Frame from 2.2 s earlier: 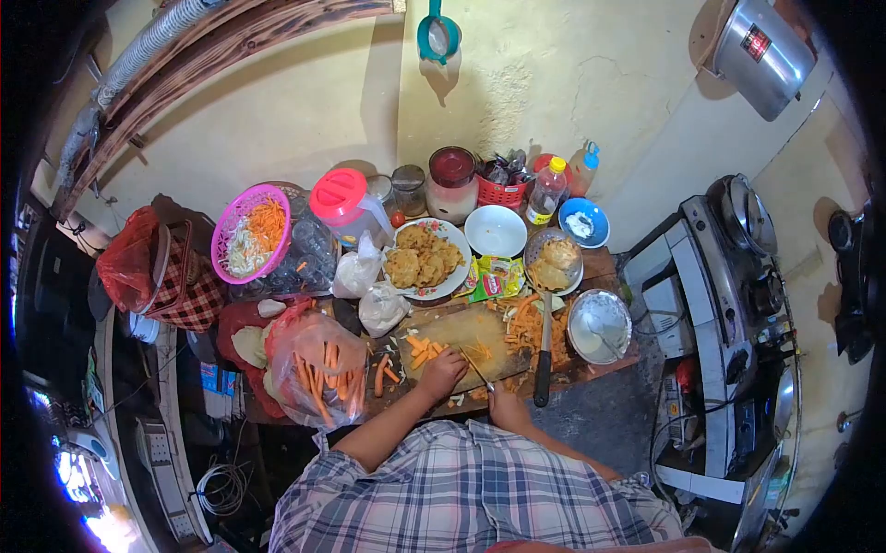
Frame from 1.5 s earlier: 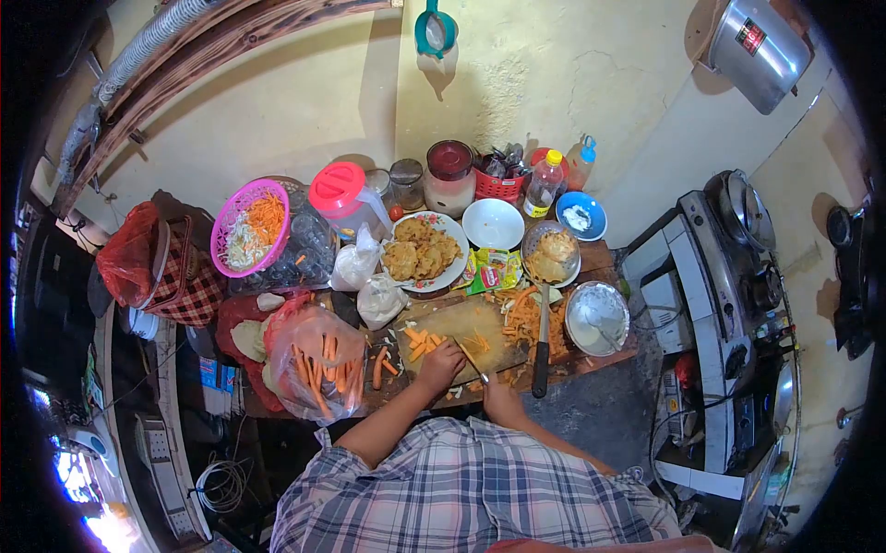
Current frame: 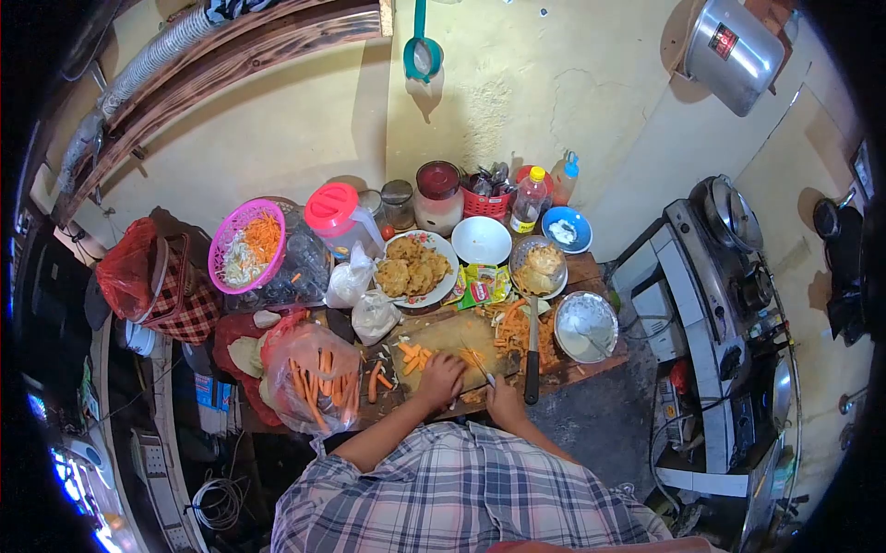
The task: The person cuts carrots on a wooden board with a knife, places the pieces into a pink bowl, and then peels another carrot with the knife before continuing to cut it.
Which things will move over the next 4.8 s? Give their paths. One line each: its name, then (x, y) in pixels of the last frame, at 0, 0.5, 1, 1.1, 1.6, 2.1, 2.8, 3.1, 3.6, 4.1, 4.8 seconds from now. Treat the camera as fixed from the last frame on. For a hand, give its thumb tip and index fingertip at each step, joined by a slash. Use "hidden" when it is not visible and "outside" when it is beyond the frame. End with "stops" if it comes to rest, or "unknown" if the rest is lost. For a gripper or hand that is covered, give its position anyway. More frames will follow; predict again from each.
short carrot piece: hidden (434, 357) (453, 353) (463, 356) (461, 370) stops
left hand: (462, 378)/(463, 365) (436, 365)/(431, 355) (454, 358)/(455, 353) (463, 361)/(464, 358) (454, 376)/(456, 371) (459, 371)/(461, 365) (460, 379)/(463, 368) stops

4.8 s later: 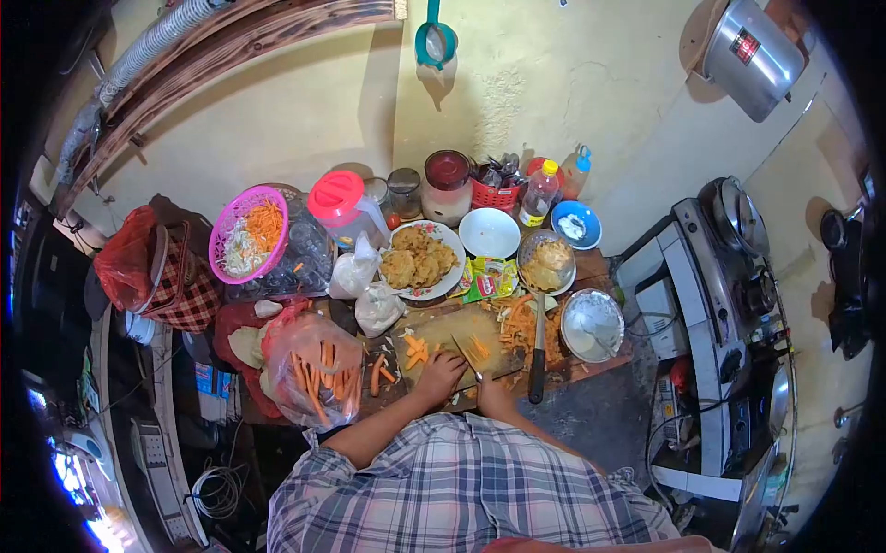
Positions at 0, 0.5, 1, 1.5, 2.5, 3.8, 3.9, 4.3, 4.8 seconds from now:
short carrot piece: hidden hidden hidden (438, 345) (461, 360) (463, 360) (464, 360) hidden hidden
left hand: (459, 377)/(466, 364) (459, 379)/(466, 364) (460, 379)/(467, 364) (439, 352)/(435, 340) (459, 373)/(460, 363) (457, 377)/(460, 363) (457, 379)/(461, 364) (430, 356)/(423, 337) (437, 344)/(436, 337)

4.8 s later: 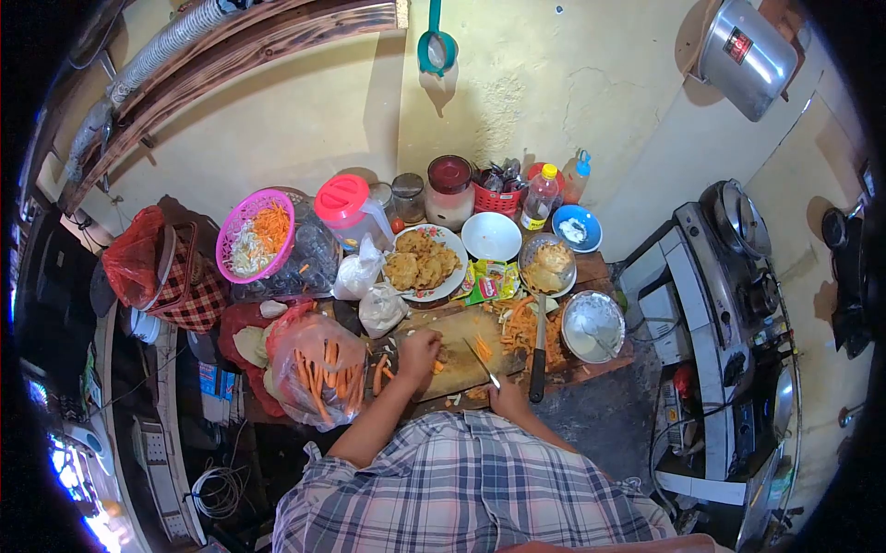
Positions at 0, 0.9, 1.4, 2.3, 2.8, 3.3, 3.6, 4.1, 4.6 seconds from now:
small knife with pale handle: (486, 368) (480, 368) (478, 369) stops
short carrot piece: (439, 341) (463, 358) (465, 356) (463, 358) (462, 360) (462, 359) (462, 360) (462, 358) hidden
left hand: (439, 344)/(438, 337) (459, 378)/(459, 362) (465, 366)/(463, 363) (461, 371)/(462, 362) (459, 372)/(461, 362) (455, 374)/(461, 362) (456, 374)/(461, 363) (456, 372)/(461, 363) (433, 373)/(435, 360)

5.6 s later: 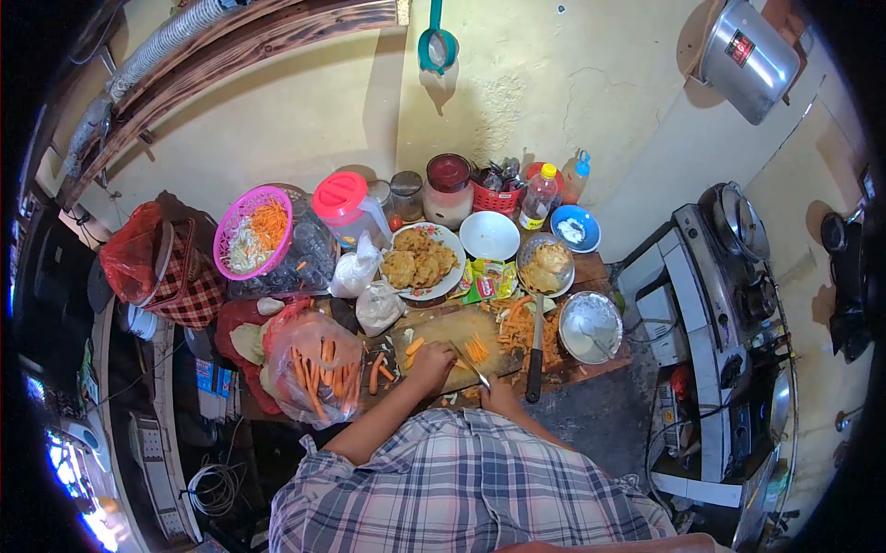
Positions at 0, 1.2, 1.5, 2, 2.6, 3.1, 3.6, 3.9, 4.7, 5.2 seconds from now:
short carrot piece: hidden hidden hidden hidden hidden (431, 359) (431, 359) (431, 359) (463, 362) (463, 362)
left hand: (452, 364)/(453, 360) (449, 364)/(450, 361) (450, 365)/(449, 362) (450, 364)/(447, 362) (450, 364)/(447, 363) (424, 346)/(422, 338) (403, 348)/(401, 341) (399, 347)/(396, 339) (454, 363)/(455, 359) (454, 364)/(457, 359)

